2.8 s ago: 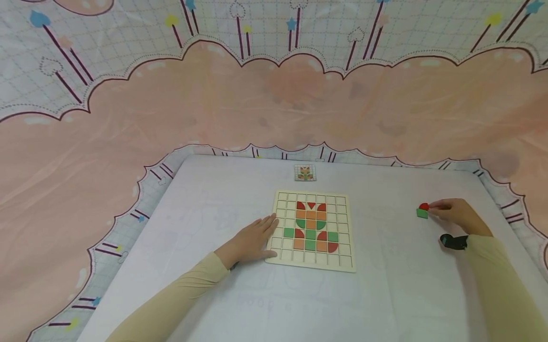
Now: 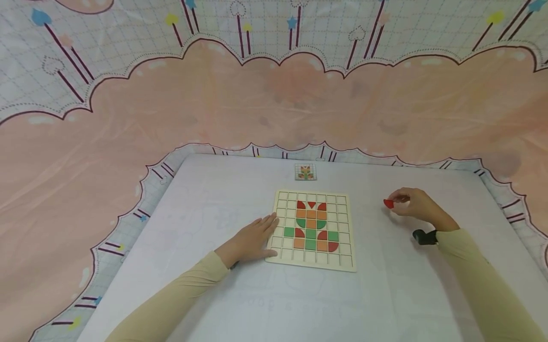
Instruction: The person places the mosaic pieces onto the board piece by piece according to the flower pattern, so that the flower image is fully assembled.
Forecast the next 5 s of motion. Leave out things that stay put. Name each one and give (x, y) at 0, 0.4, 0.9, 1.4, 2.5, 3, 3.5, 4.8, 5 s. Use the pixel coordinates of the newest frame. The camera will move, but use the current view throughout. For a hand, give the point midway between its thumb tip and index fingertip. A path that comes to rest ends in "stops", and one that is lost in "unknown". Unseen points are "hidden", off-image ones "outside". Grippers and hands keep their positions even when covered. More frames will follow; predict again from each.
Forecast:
red quarter-circle mosaic piece: (389, 203) (353, 211) (315, 226) (293, 239) (289, 242) stops
right hand: (385, 206) (349, 213) (311, 230) (289, 241) (291, 240) (328, 223) (385, 206) (414, 215) (413, 216)

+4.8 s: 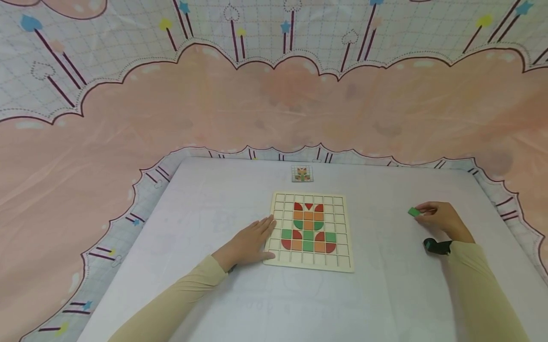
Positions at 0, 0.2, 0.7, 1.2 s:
green square mosaic piece: (414, 212) (414, 214) (386, 215) (342, 229)
right hand: (409, 215) (409, 216) (382, 217) (339, 231)

